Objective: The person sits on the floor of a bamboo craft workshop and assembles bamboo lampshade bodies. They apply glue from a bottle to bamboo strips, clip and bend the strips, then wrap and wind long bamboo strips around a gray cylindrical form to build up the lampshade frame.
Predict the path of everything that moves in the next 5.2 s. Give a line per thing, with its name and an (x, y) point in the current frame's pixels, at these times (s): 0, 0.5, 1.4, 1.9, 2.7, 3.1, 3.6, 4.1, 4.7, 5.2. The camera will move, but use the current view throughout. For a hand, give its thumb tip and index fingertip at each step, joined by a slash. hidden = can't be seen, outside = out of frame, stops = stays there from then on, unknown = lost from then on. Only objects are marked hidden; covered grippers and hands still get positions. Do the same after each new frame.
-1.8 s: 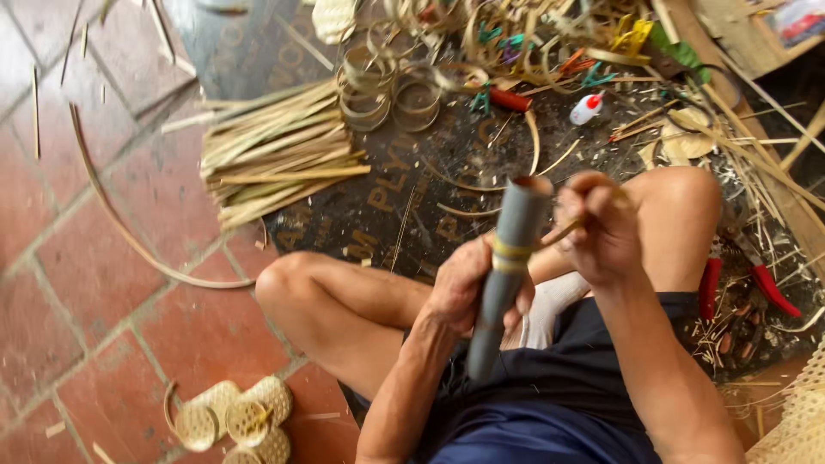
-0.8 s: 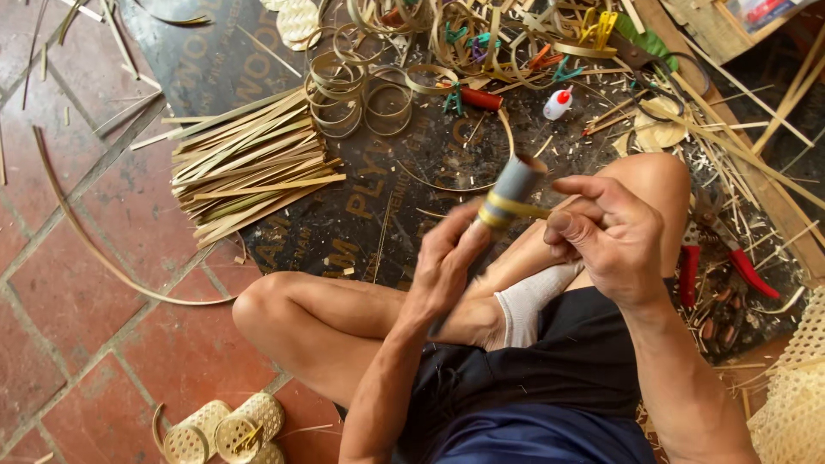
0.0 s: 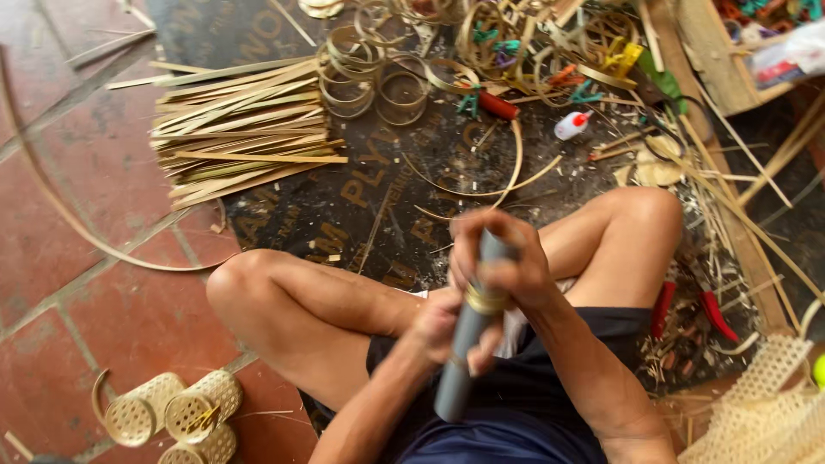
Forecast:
gray cylindrical pipe: (473, 322) (298, 240) (308, 231) (306, 249) (487, 252) (485, 280) (477, 283) (517, 324) (482, 281) (489, 316)
thin bamboo strip: (485, 299) (516, 167) (469, 179) stops
thin bamboo strip: hidden hidden (257, 158) (344, 157) (621, 272) (555, 283) (534, 325) (541, 327) (502, 254) (496, 287)
left hand: (465, 277)/(493, 308) (252, 229)/(293, 207) (253, 224)/(286, 198) (258, 238)/(292, 212) (470, 228)/(497, 253) (464, 261)/(500, 278) (486, 244)/(504, 247) (529, 319)/(534, 303) (475, 250)/(497, 235) (486, 273)/(516, 310)
right hand: (497, 277)/(463, 231) (448, 196)/(442, 188) (322, 159)/(331, 156) (352, 163)/(350, 156) (559, 250)/(545, 239) (666, 257)/(649, 250) (517, 341)/(526, 309) (541, 272)/(530, 261) (534, 258)/(543, 233) (512, 281)/(508, 210)

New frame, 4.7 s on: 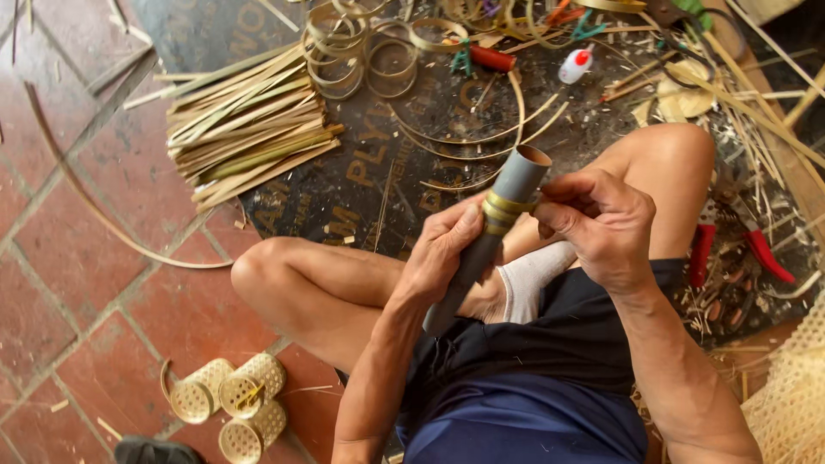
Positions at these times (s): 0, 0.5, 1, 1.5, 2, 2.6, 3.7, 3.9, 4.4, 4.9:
gray cylindrical pipe: (487, 241) (500, 277) (352, 199) (293, 210) (299, 209) (294, 214) (291, 216) (307, 207) (420, 195) (483, 232)
thin bamboo strip: (505, 210) (501, 245) (425, 141) hidden hidden hidden hidden hidden hidden hidden
olive-green bamboo strip: hidden hidden hidden hidden hidden hidden (317, 105) (309, 127) stops
thin bamboo strip: hidden hidden hidden hidden hidden hidden hidden hidden (587, 139) (558, 234)
left hand: (475, 209)/(500, 191) (493, 233)/(528, 268) (307, 178)/(346, 170) (243, 214)/(267, 181) (249, 211)/(274, 179) (240, 223)/(262, 189) (240, 222)/(261, 188) (263, 204)/(285, 182) (395, 182)/(435, 183) (449, 216)/(497, 228)
right hand: (541, 210)/(549, 182) (510, 235)/(502, 160) (452, 156)/(456, 151) (309, 133)/(315, 130) (333, 124)/(337, 129) (286, 153)/(313, 156) (341, 129)/(353, 128) (331, 96)/(356, 110) (517, 139)/(509, 132) (676, 154)/(650, 159)

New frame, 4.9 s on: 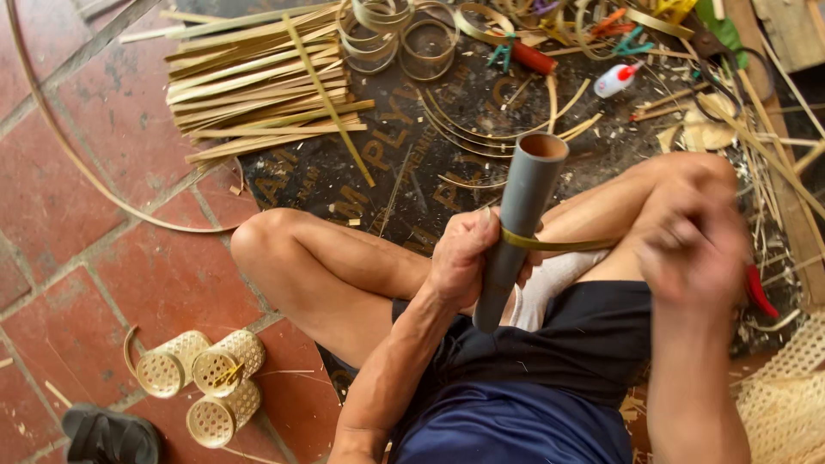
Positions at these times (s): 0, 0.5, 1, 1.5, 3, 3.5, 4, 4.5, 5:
gray cylindrical pipe: (516, 235) (508, 223) (567, 288) (501, 208) (426, 187) (301, 188) (359, 178) (470, 205) (545, 287)
olive-green bamboo strip: (327, 101) (327, 101) (327, 101) (327, 101) (327, 101) (327, 101) (475, 97) (599, 226) (581, 280)
thin bamboo strip: (567, 245) (525, 249) (552, 272) (556, 177) (477, 198) (502, 127) hidden hidden hidden
left hand: (486, 215)/(528, 233) (517, 203)/(532, 182) (558, 271)/(584, 259) (546, 209)/(565, 156) (391, 163)/(423, 176) (247, 185)/(282, 154) (313, 167)/(362, 156) (448, 183)/(490, 189) (561, 271)/(565, 281)
right hand: (713, 182)/(685, 183) (526, 268)/(525, 235) (629, 200)/(596, 181) (598, 232)/(588, 200) (478, 202)/(481, 189) (377, 120)/(387, 120) (451, 105)/(460, 102) (667, 236)/(648, 222) (543, 246)/(540, 242)

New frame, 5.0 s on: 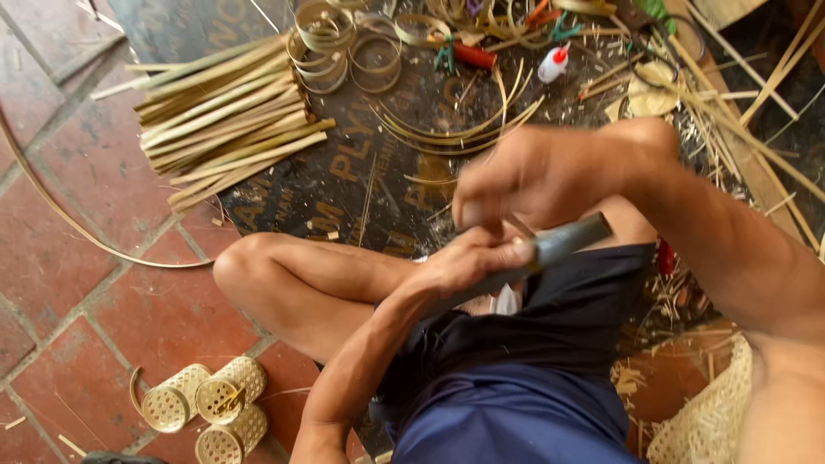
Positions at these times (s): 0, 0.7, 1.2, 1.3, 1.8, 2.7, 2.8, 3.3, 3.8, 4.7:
gray cylindrical pipe: (513, 264) (531, 331) (486, 225) (495, 253) (441, 215) (284, 207) (285, 208) (362, 186) (461, 211) (504, 250)
olive-green bamboo strip: (531, 247) (540, 328) (504, 203) (507, 233) (449, 144) hidden hidden hidden hidden hidden
thin bamboo strip: hidden hidden hidden hidden hidden (244, 154) (253, 152) (458, 81) (595, 214) (514, 232)
left hand: (523, 246)/(532, 256) (530, 320)/(551, 318) (484, 213)/(498, 196) (481, 224)/(515, 237) (428, 191)/(455, 212) (232, 210)/(260, 177) (235, 210)/(261, 177) (308, 180)/(364, 164) (432, 180)/(474, 186) (483, 222)/(525, 244)
right hand: (493, 221)/(491, 219) (577, 298)/(563, 292) (536, 207)/(544, 190) (543, 226)/(545, 183) (471, 172)/(465, 110) (310, 139)/(311, 138) (315, 137)/(320, 137) (399, 110)/(403, 107) (628, 223)/(617, 209) (544, 201)/(536, 194)

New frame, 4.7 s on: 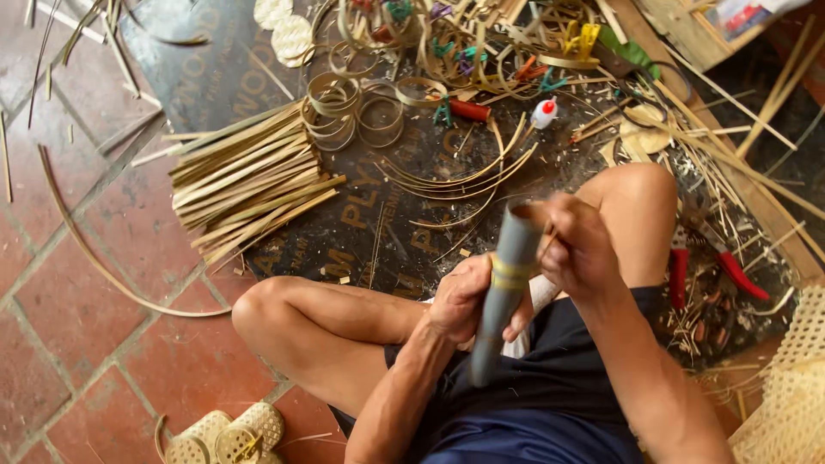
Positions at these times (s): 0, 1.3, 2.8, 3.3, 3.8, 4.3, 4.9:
gray cylindrical pipe: (504, 291) (489, 348) (301, 254) (305, 259) (399, 231) (466, 230) (508, 286)
thin bamboo strip: (512, 273) (486, 320) hidden hidden hidden hidden hidden
thin bamboo strip: hidden hidden hidden hidden (486, 155) (614, 227) (528, 233)
left hand: (481, 265)/(525, 284) (472, 318)/(504, 341) (250, 255)/(275, 225) (250, 257)/(276, 230) (356, 220)/(402, 207) (441, 209)/(480, 225) (496, 275)/(520, 295)
right hand: (539, 243)/(530, 236) (498, 308)/(469, 259) (323, 182)/(325, 181) (311, 186)/(313, 186) (469, 158)/(472, 156) (549, 216)/(552, 214) (525, 151)/(508, 159)

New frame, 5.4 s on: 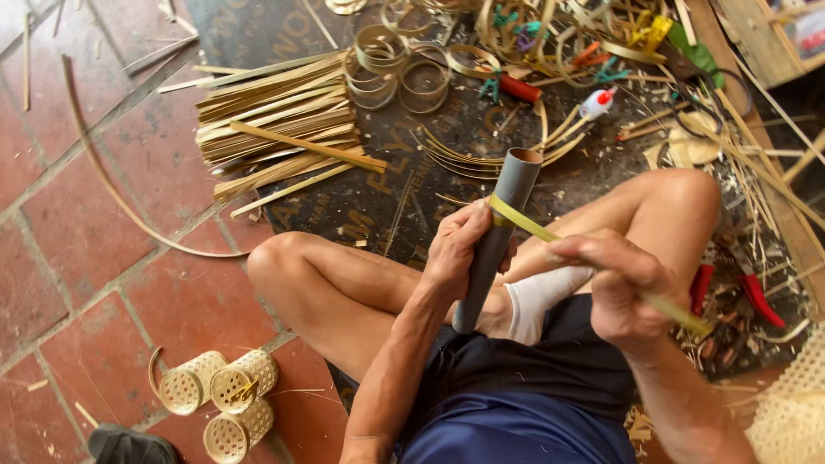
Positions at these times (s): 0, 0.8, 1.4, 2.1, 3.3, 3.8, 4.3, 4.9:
gray cylindrical pipe: (496, 240) (436, 231) (521, 314) (451, 223) (365, 255) (341, 259) (353, 259) (383, 252)
thin bamboo strip: (586, 258) (504, 195) (542, 287) (406, 165) hidden hidden hidden hidden
thin bamboo strip: hidden hidden hidden hidden (389, 182) (371, 147) (636, 92) (591, 115)
left hand: (482, 201)/(512, 214) (488, 216)/(491, 170) (519, 271)/(559, 320) (438, 181)/(457, 195) (336, 235)/(351, 230) (326, 233)/(337, 231) (340, 231)/(349, 229) (349, 221)/(371, 212)
right hand: (600, 278)/(584, 249) (519, 229)/(512, 203) (586, 283)/(571, 220) (551, 213)/(545, 188) (404, 160)/(406, 160) (393, 133)/(409, 144) (629, 156)/(627, 142) (595, 158)/(611, 150)

